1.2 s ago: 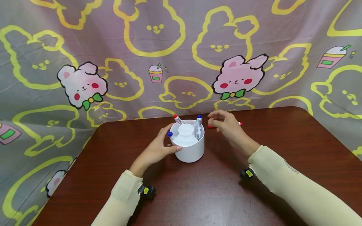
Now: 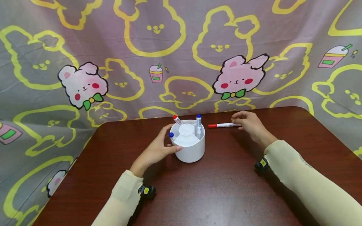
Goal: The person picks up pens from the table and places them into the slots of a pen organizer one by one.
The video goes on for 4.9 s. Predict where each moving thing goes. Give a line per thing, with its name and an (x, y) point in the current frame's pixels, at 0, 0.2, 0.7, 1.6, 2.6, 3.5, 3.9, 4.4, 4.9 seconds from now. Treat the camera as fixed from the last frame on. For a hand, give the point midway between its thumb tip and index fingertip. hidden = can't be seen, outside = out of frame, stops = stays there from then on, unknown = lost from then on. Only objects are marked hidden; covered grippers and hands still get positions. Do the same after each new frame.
white marker with red cap: (225, 125) (225, 125) (225, 125) (225, 126) (225, 125) (227, 122) (228, 122) (228, 119) (227, 116)
right hand: (232, 119) (234, 119) (235, 120) (235, 125) (235, 127) (235, 119) (236, 117) (236, 112) (235, 105)

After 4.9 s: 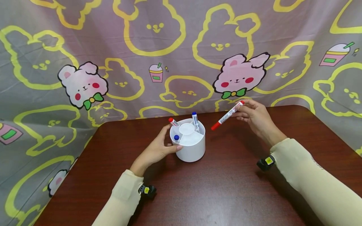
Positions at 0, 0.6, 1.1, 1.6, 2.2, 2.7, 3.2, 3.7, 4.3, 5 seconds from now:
white marker with red cap: (228, 115) (228, 111) (221, 112) (215, 115) (209, 121) (206, 124) (203, 127) (201, 129) (201, 131) (200, 132)
right hand: (236, 104) (235, 98) (227, 98) (221, 101) (214, 105) (209, 110) (207, 113) (203, 117) (202, 121) (201, 123)

